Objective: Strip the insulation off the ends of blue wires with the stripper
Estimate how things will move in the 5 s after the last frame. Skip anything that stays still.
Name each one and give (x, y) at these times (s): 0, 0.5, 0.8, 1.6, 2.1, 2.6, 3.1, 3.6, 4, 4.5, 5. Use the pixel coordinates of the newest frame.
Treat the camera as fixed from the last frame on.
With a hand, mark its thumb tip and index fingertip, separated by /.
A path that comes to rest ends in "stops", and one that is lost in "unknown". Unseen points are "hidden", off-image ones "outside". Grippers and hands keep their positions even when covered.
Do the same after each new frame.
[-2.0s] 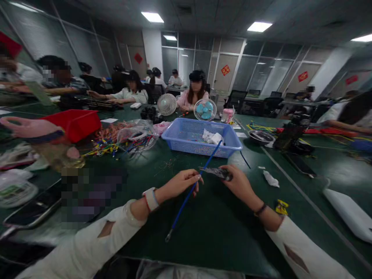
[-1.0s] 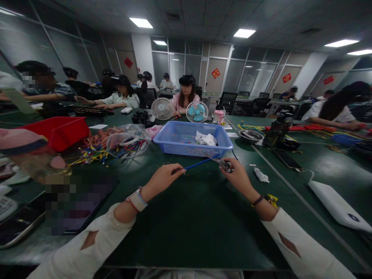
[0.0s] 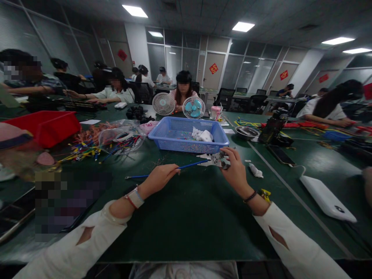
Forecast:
blue wire with ring terminal: (170, 170) (170, 171) (169, 173) (168, 171) (162, 175) (168, 174) (163, 175) stops
gray-handled wire stripper: (222, 161) (220, 160) (219, 162) (219, 159) (216, 162) (217, 161) (212, 164) stops
right hand: (223, 164)/(220, 150) (222, 162)/(220, 148) (221, 162)/(218, 149) (223, 160)/(221, 147) (220, 162)/(217, 150) (221, 162)/(218, 149) (216, 164)/(213, 152) (217, 164)/(214, 152) stops

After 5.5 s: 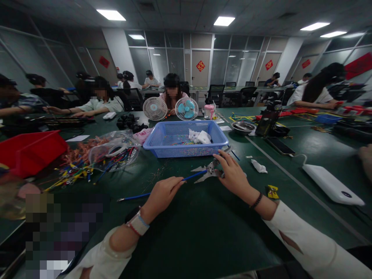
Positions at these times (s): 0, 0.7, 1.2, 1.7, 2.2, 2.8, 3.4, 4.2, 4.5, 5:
left hand: (183, 183)/(185, 181) (182, 183)/(185, 183) (183, 183)/(185, 184) (183, 183)/(184, 187) (182, 183)/(182, 190) (183, 184)/(180, 192) stops

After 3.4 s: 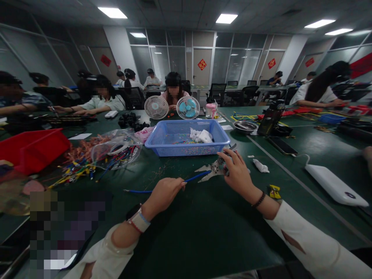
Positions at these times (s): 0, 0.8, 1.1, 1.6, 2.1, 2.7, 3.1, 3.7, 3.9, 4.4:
left hand: (184, 183)/(182, 191) (184, 184)/(183, 191) (184, 185)/(182, 192) (184, 185)/(182, 192) (184, 184)/(182, 191) (185, 186)/(185, 186) (182, 181)/(183, 179) stops
right hand: (228, 169)/(218, 154) (228, 169)/(216, 154) (228, 168)/(217, 153) (228, 169)/(218, 156) (227, 171)/(218, 159) (227, 171)/(218, 160) (226, 170)/(220, 159) (226, 172)/(219, 163) (226, 173)/(219, 165) (225, 174)/(221, 169)

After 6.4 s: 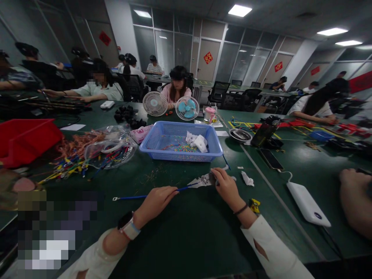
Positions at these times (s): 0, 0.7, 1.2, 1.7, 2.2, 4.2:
blue wire with ring terminal: (156, 195) (156, 198) (155, 200) (156, 200) (156, 203) (162, 206)
gray-handled wire stripper: (211, 179) (209, 180) (209, 181) (209, 184) (210, 179) (213, 197)
right hand: (219, 181)/(211, 171) (220, 181)/(208, 170) (216, 180)/(208, 168) (214, 184)/(209, 172) (213, 179)/(210, 168) (211, 206)/(213, 190)

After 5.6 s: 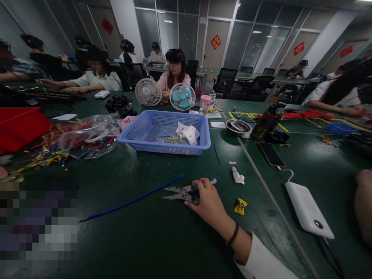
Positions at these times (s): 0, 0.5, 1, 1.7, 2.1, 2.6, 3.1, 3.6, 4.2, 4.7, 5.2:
blue wire with ring terminal: (135, 200) (135, 200) (135, 200) (137, 198) (142, 191) (144, 195) (142, 202) (140, 205) stops
gray-handled wire stripper: (191, 194) (195, 185) (202, 177) (197, 167) (198, 170) (204, 166) (201, 166) (197, 168) (200, 169) stops
right hand: (189, 202)/(192, 184) (191, 191)/(196, 175) (191, 178)/(195, 171) (187, 171)/(192, 162) (190, 172)/(192, 165) (203, 171)/(203, 158) (203, 174)/(200, 157) (200, 176)/(198, 154) (203, 174)/(199, 156) (203, 174)/(201, 163) (204, 174)/(202, 166)

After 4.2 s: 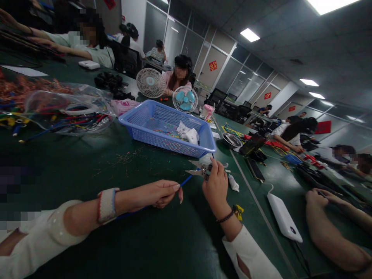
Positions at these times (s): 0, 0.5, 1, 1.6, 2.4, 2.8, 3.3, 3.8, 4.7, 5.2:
blue wire with ring terminal: (155, 202) (154, 200) (155, 199) (154, 199) (154, 195) (153, 196) (154, 197) (153, 194) (137, 183) (138, 183)
gray-handled wire stripper: (208, 170) (208, 171) (208, 172) (207, 172) (211, 172) (218, 154) (211, 158) (213, 163) (208, 197) (211, 210)
left hand: (184, 187)/(183, 200) (184, 187)/(182, 199) (183, 186)/(182, 197) (182, 183)/(181, 194) (180, 179)/(179, 190) (180, 180)/(180, 191) (180, 181)/(180, 194) (181, 181)/(178, 191) (162, 187)/(169, 182) (162, 189)/(168, 181)
right hand: (210, 176)/(210, 158) (209, 176)/(209, 165) (210, 177)/(209, 168) (210, 177)/(208, 171) (212, 175)/(211, 170) (216, 160)/(215, 158) (205, 153)/(199, 159) (205, 164)/(202, 162) (204, 205)/(208, 187) outside

